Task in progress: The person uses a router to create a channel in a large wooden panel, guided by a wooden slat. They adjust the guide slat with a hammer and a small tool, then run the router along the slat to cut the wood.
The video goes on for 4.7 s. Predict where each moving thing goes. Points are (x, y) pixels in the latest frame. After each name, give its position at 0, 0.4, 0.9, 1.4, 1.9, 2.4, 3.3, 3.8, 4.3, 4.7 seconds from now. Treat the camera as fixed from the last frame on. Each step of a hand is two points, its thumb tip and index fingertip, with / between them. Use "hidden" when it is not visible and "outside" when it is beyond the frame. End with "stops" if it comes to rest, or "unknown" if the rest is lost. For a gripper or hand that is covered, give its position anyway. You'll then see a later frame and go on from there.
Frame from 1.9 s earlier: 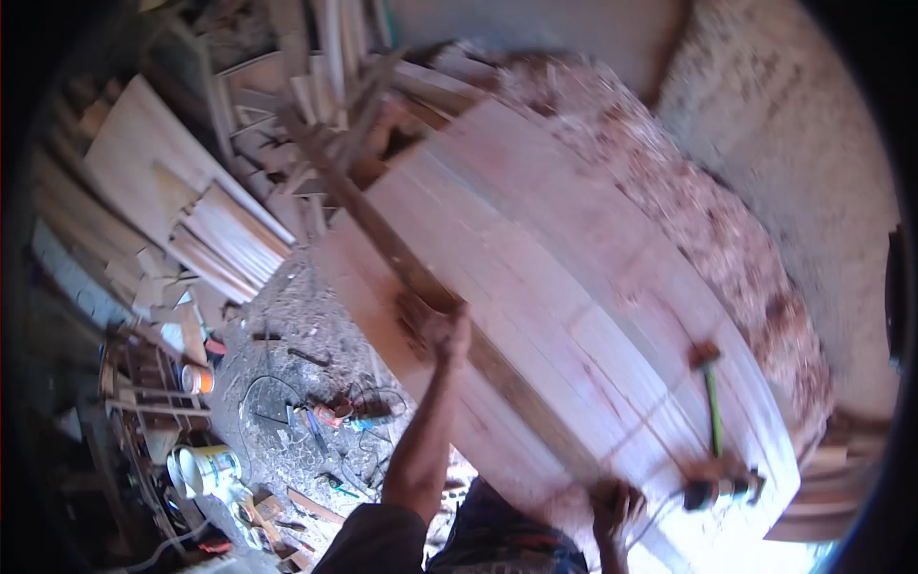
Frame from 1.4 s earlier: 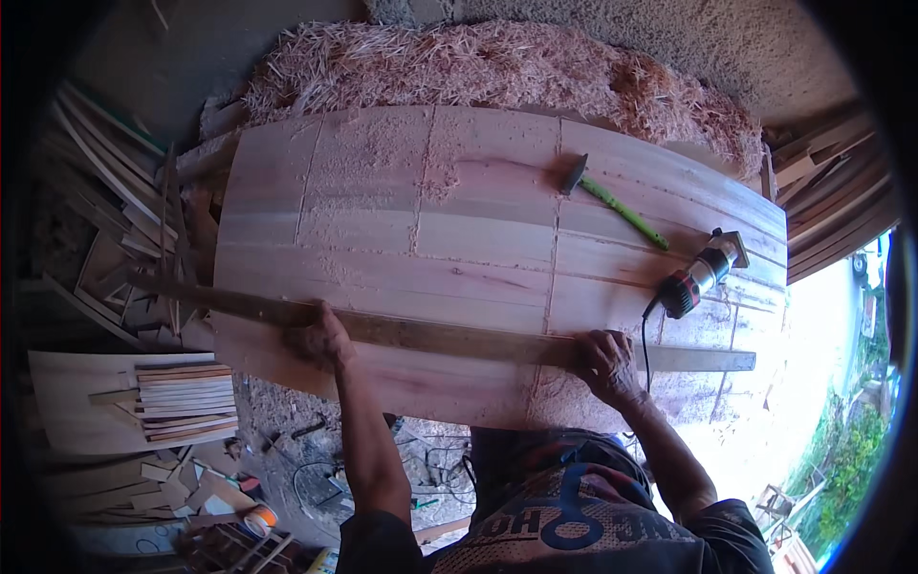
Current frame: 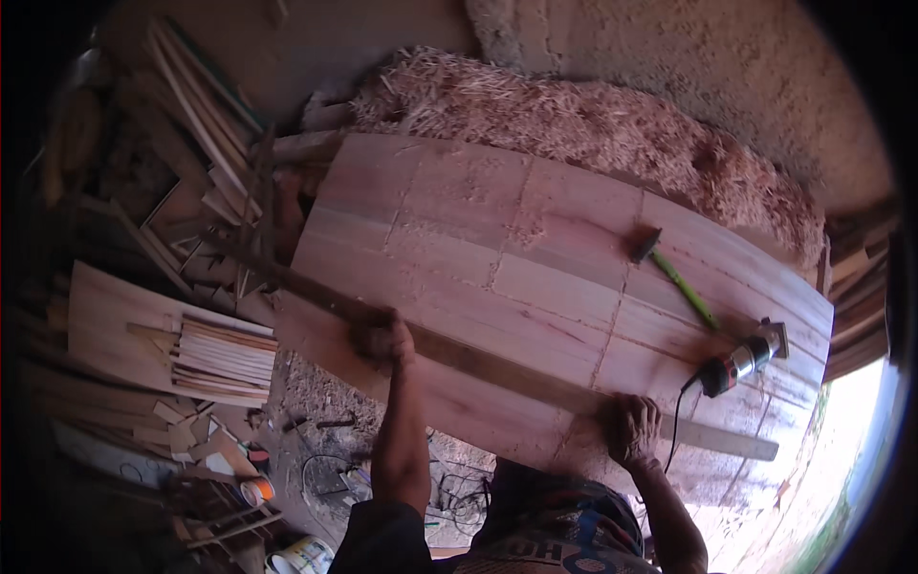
long dark wooden slat: (462, 357) (442, 351) (439, 350) (438, 350) (467, 362) (469, 364) (504, 375) (504, 377) (512, 379) (515, 380)
green-handled hammer: (676, 278) (676, 278) (676, 278) (676, 278) (676, 278) (676, 278) (676, 278) (672, 281) (643, 344) (639, 444)
left hand: (394, 308)/(355, 325) (398, 313)/(350, 330) (397, 315)/(351, 330) (395, 316)/(348, 330) (386, 309)/(343, 330) (378, 308)/(343, 329) (501, 315)/(468, 284) (511, 316)/(491, 286) (515, 320)/(499, 290) (515, 320)/(501, 290)
right hand: (610, 422)/(619, 396) (609, 421)/(623, 394) (608, 423)/(625, 395) (606, 423)/(623, 394) (605, 425)/(619, 394) (609, 422)/(616, 392) (606, 422)/(616, 394) (656, 281)/(659, 252) (631, 359)/(641, 325) (636, 456)/(632, 429)

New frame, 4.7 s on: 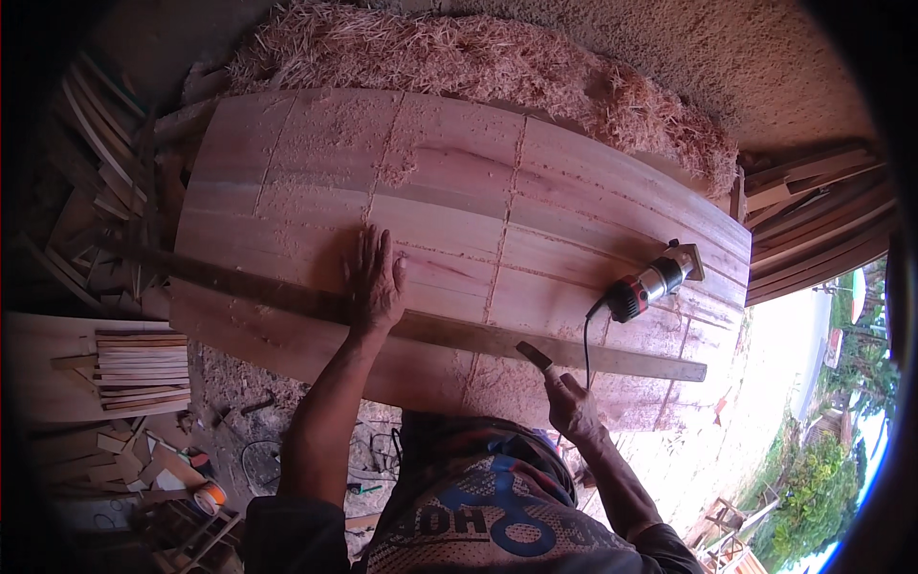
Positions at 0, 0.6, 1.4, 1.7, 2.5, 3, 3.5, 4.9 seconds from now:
long dark wooden slat: (410, 324) (405, 324) (267, 299) (265, 299) (263, 297) (258, 296) (268, 298) (353, 337)
green-handled hammer: (554, 377) (557, 372) (498, 309) (437, 282) (245, 261) (206, 267) (174, 263) (457, 143)
left hand: (401, 262)/(383, 232) (399, 259)/(379, 231) (258, 267)/(222, 288) (262, 267)/(226, 285) (267, 265)/(230, 280) (273, 265)/(236, 278) (269, 264)/(233, 276) (266, 286)/(242, 282)
right hand: (554, 390)/(543, 362) (550, 378)/(544, 344) (504, 318)/(509, 277) (449, 289)/(447, 249) (281, 274)/(255, 247) (225, 276)/(210, 264) (214, 259)/(183, 249) (607, 252)/(598, 210)

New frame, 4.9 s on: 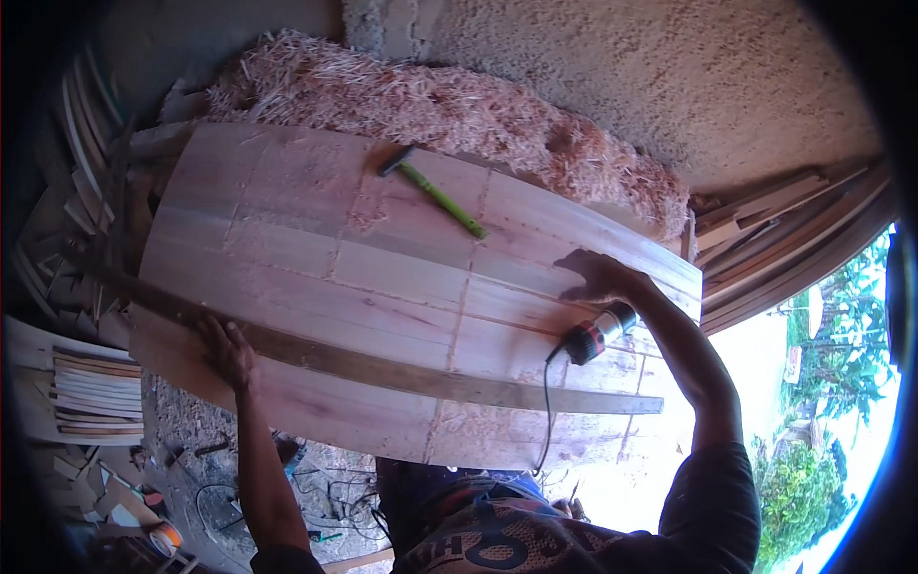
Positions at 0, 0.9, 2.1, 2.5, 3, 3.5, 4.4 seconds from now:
corded black, red and silver router: (601, 331) (597, 344) (434, 336) (456, 305) (491, 308) (495, 303) (436, 333)
left hand: (230, 324)/(206, 318) (550, 383)/(531, 362) (409, 327)/(394, 285) (389, 313)/(378, 289) (424, 307)/(433, 289) (325, 321)/(327, 314) (328, 360)/(296, 358)
right hand: (564, 300)/(556, 260) (635, 351)/(617, 329) (448, 365)/(411, 314) (463, 353)/(426, 306) (499, 351)/(457, 302) (497, 350)/(456, 301) (464, 351)/(415, 320)

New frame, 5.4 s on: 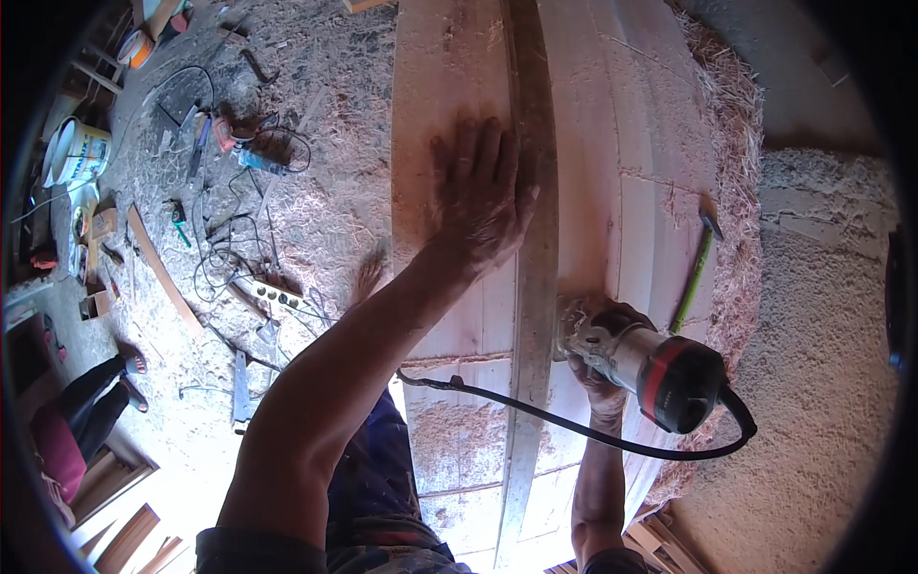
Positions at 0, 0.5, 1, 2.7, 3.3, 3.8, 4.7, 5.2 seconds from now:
corded black, red and silver router: (643, 362) (627, 324) (616, 300) (606, 333) (615, 284) (608, 248) (612, 125) (598, 77)
left hand: (531, 186)/(510, 133) (522, 183)/(502, 132) (521, 179)/(506, 129) (513, 181)/(500, 133) (513, 182)/(498, 133) (506, 190)/(496, 140) (506, 131)/(491, 77) (498, 63)/(486, 19)
right hand: (565, 357)/(620, 303) (629, 321)/(595, 283) (566, 306)/(580, 270) (602, 326)/(570, 297) (593, 289)/(578, 248) (604, 257)/(579, 218) (556, 141)/(588, 109) (545, 97)/(568, 68)

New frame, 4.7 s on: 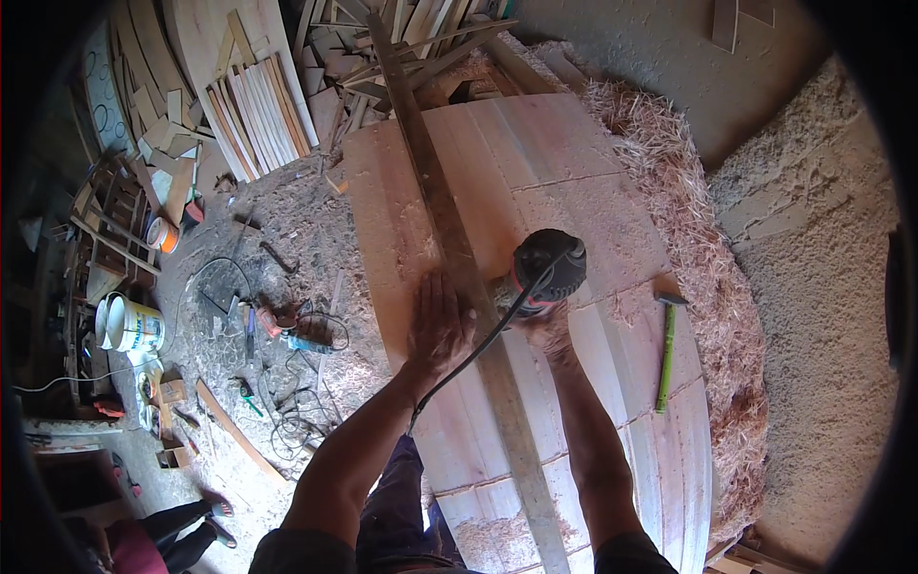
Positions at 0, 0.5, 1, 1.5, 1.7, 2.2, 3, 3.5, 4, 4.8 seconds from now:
corded black, red and silver router: (541, 278) (522, 235) (512, 201) (493, 164) (488, 153) (472, 121) (451, 91) (440, 80) (449, 82) (498, 159)
left hand: (470, 312)/(445, 274) (449, 254)/(426, 219) (444, 240)/(425, 207) (447, 244)/(426, 213) (447, 244)/(426, 212) (450, 247)/(428, 219) (451, 254)/(426, 221) (451, 253)/(424, 221) (452, 251)/(425, 219) (451, 243)/(429, 210)
right hand: (502, 315)/(519, 274) (486, 277)/(497, 240) (474, 241)/(488, 205) (460, 201)/(477, 170) (456, 191)/(473, 158) (444, 156)/(461, 124) (431, 125)/(448, 95) (424, 110)/(441, 85) (428, 116)/(444, 91) (464, 199)/(481, 163)

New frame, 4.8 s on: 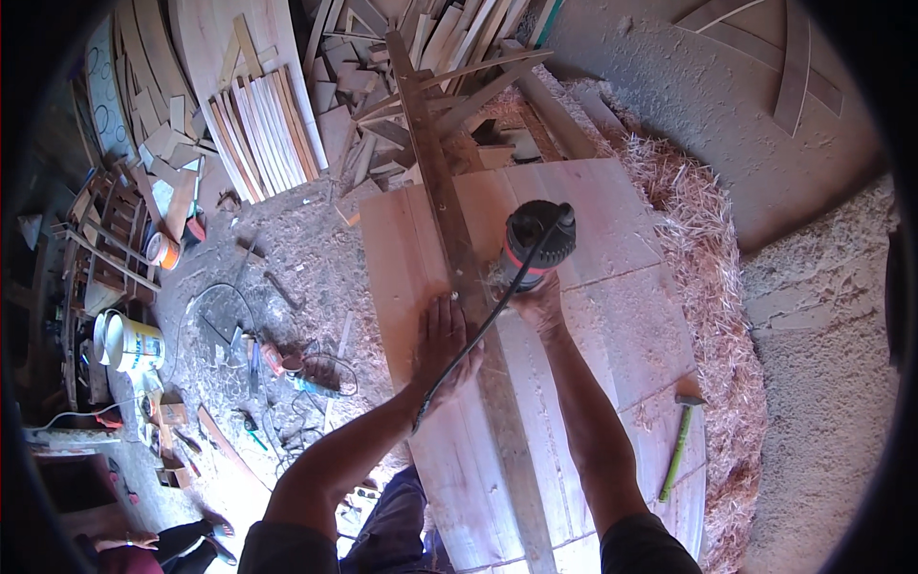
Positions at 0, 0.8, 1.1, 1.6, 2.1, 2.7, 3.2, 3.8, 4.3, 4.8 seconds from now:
corded black, red and silver router: (534, 248) (582, 438) (587, 472) (559, 344) (587, 488) (590, 505) (595, 524) (595, 526) (583, 473) (606, 515)
left hand: (477, 341)/(455, 304) (466, 320)/(444, 286) (466, 318)/(443, 285) (471, 347)/(446, 308) (483, 393)/(458, 349) (483, 389)/(460, 345) (480, 388)/(457, 344) (489, 392)/(464, 347) (489, 390)/(467, 347) (599, 527)/(603, 479)
right hand: (494, 294)/(514, 251) (541, 468)/(551, 431) (594, 463)/(566, 446) (517, 389)/(535, 350) (546, 511)/(562, 482) (604, 494)/(581, 484) (617, 526)/(600, 506) (595, 529)/(588, 504) (553, 519)/(576, 474) (570, 549)/(606, 517)

